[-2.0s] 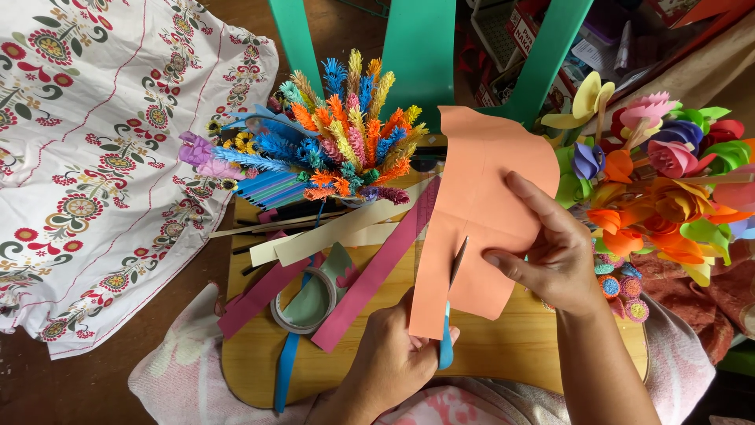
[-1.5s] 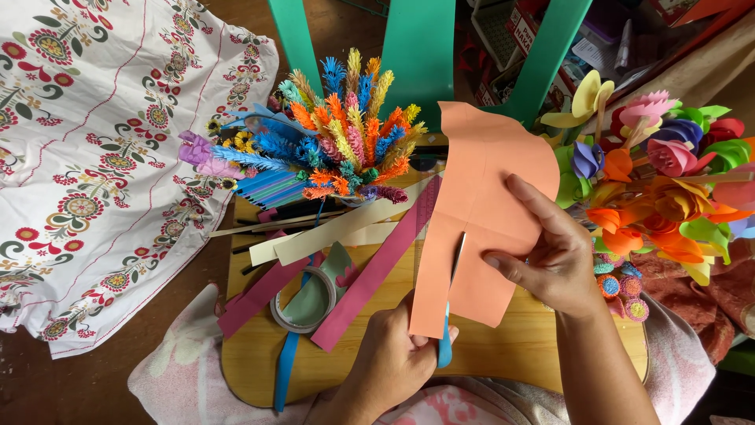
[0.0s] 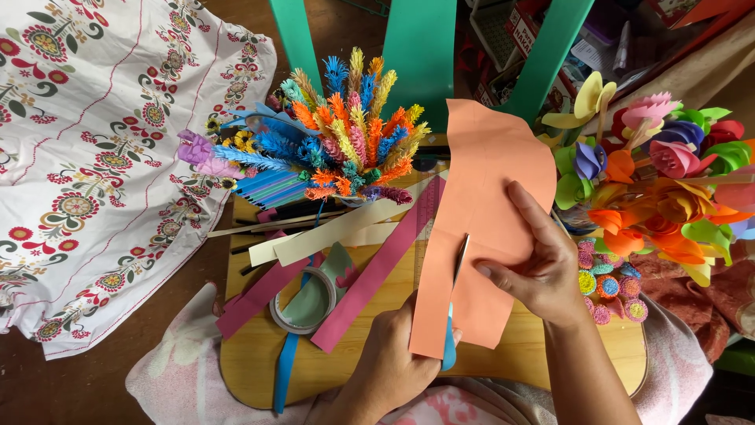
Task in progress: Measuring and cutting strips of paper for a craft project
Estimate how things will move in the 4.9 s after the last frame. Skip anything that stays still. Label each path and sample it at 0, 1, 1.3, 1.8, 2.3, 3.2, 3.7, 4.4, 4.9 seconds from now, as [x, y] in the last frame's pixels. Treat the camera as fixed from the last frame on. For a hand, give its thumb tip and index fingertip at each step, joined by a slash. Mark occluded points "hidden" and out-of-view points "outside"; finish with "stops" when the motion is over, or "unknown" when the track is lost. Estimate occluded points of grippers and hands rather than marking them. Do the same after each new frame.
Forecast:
wide peach paper sheet: [493, 220] [501, 209] [503, 209] [506, 218] [514, 218] [519, 215] [519, 222] [509, 218] [508, 224]
blue-handled scissors: [451, 305] [452, 309] [453, 308] [454, 310] [453, 315] stops
left hand: [455, 332]/[446, 317] [453, 335]/[441, 317] [453, 336]/[439, 324] [455, 337]/[436, 332] [449, 340]/[443, 329] [436, 354]/[443, 337] [452, 347]/[436, 333] [454, 345]/[439, 325] [451, 346]/[433, 332]
right hand: [480, 267]/[519, 188] [488, 268]/[524, 186] [489, 269]/[526, 188] [493, 272]/[530, 192] [514, 265]/[559, 191] [499, 279]/[544, 198] [501, 278]/[543, 199] [492, 271]/[522, 200] [493, 271]/[523, 199]

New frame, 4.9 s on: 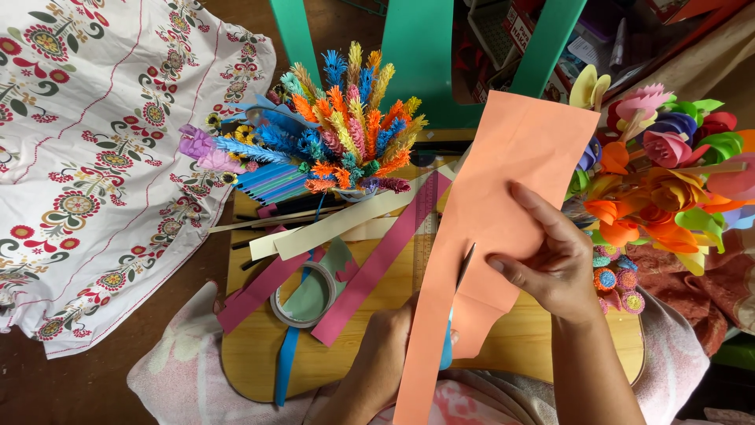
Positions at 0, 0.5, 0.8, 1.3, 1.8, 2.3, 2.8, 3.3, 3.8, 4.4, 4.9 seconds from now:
wide peach paper sheet: [507, 216] [498, 219] [496, 223] [494, 229] [491, 230] [495, 223] [494, 226] [494, 230] [495, 228] [494, 226] [494, 233]
blue-handled scissors: [451, 311] [449, 307] [450, 303] [449, 300] [446, 297] [448, 289] [447, 288] [448, 287] [448, 280] [450, 272] [453, 268]
left hand: [451, 338]/[434, 324] [447, 332]/[439, 310] [457, 329]/[439, 308] [451, 328]/[435, 311] [438, 328]/[435, 319] [447, 315]/[432, 298] [442, 316]/[435, 300] [438, 315]/[440, 299] [451, 308]/[440, 297] [446, 299]/[436, 296] [456, 295]/[448, 260]
right hand: [492, 262]/[521, 191] [483, 271]/[509, 202] [483, 272]/[507, 203] [481, 272]/[506, 203] [495, 247]/[509, 204] [491, 248]/[515, 182] [489, 250]/[514, 186] [492, 253]/[520, 186] [484, 256]/[508, 190] [485, 253]/[509, 187] [482, 262]/[506, 191]

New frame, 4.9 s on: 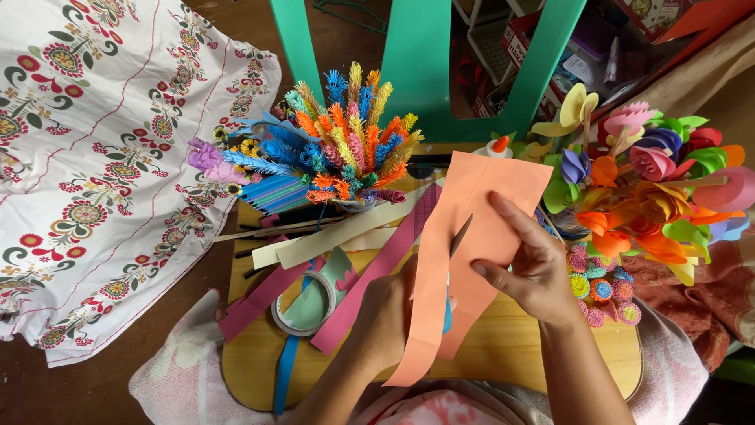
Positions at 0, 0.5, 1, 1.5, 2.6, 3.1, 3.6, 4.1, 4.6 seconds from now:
wide peach paper sheet: [488, 241] [488, 239] [485, 240] [485, 242] [481, 245] [481, 246] [480, 249] stops
blue-handled scissors: [448, 275] [449, 267] [449, 261] [451, 259] [454, 248] [454, 243] [454, 237] stops
left hand: [452, 301]/[444, 267] [448, 296]/[435, 287] [450, 291]/[437, 274] [452, 290]/[440, 270] [453, 278]/[438, 263] [446, 279]/[440, 264] [447, 276]/[435, 261] [439, 266]/[436, 238] [454, 263]/[444, 259]

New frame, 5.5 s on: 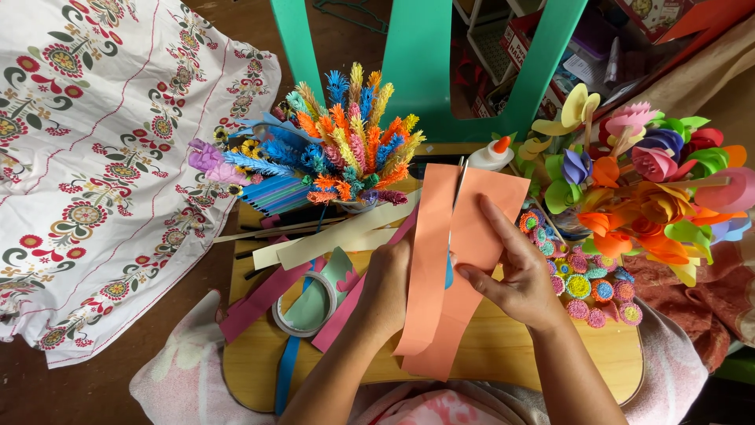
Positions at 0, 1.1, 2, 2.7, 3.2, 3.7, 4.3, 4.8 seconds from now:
wide peach paper sheet: [475, 254] [500, 242] [559, 342] [538, 337] [544, 339] [540, 335] [545, 333] [537, 329]
narrow peach paper strip: [428, 260] [408, 259] [408, 259] [408, 259] [408, 259] [398, 243] [396, 254] [404, 247]
blue-handled scissors: [452, 227] [363, 257] [357, 268] stops
left hand: [435, 260]/[432, 260] [350, 278]/[342, 279] [463, 290]/[468, 273] [439, 251]/[440, 237] [425, 255]/[414, 256] [419, 262]/[414, 251] [419, 259]/[414, 246] [406, 258]/[400, 251]
right hand: [462, 272]/[490, 201] [499, 251]/[519, 216] [564, 391]/[611, 352] [554, 397]/[561, 360] [483, 369]/[486, 346] [442, 341]/[453, 298] [449, 333]/[448, 302] [431, 353]/[431, 305]

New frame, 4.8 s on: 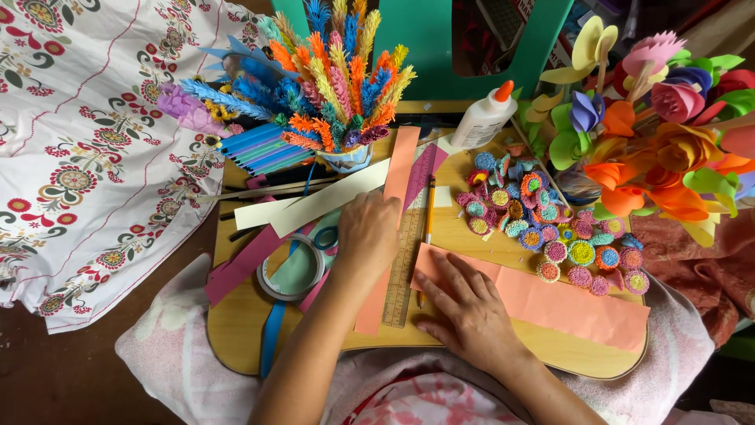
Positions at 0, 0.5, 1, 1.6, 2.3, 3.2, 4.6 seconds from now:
wide peach paper sheet: [528, 300] [531, 301] [531, 303] [551, 302] [548, 301] [511, 304] [498, 324]
clear plastic ruler: [407, 242] [407, 242] [407, 242] [407, 242] [422, 235] hidden [434, 227]
yellow pencil: [428, 234] [428, 234] [428, 234] [450, 230] [451, 236] [431, 212] [380, 207]
left hand: [395, 228]/[389, 220] [393, 228]/[393, 211] [400, 237]/[393, 219] [402, 240]/[396, 221] [426, 248]/[417, 228] [416, 235]/[417, 242] [401, 258]/[404, 226]
right hand: [417, 323]/[418, 274] [408, 321]/[416, 273] [411, 325]/[416, 274] [430, 302]/[432, 269] [423, 305]/[429, 266] [409, 315]/[416, 274] [475, 356]/[452, 325]

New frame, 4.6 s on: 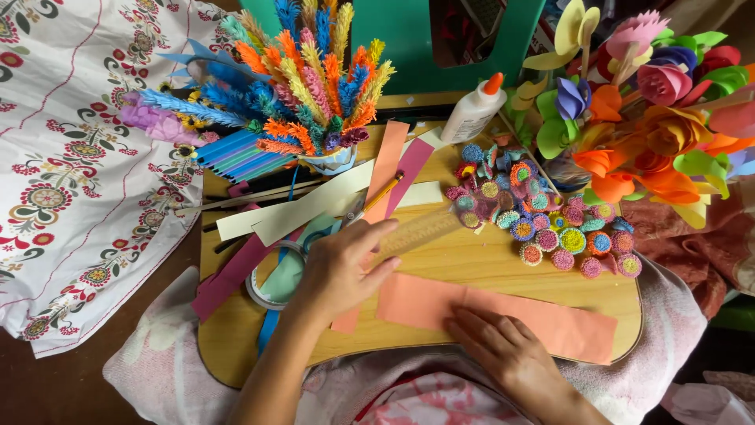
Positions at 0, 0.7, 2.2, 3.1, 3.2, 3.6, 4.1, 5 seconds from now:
wide peach paper sheet: [495, 318] [477, 303] [446, 270] [450, 275] stops
clear plastic ruler: [425, 229] [409, 229] [454, 261] stops
left hand: [394, 258]/[395, 226] [372, 256]/[375, 229] [422, 275]/[429, 241] [433, 311]/[425, 265] [431, 310]/[424, 266] [427, 305]/[422, 266] [426, 304]/[421, 265] [406, 256]/[421, 246]
right hand: [475, 351]/[450, 322] [430, 319]/[430, 284] [444, 348]/[449, 294] [446, 351]/[456, 303] stops

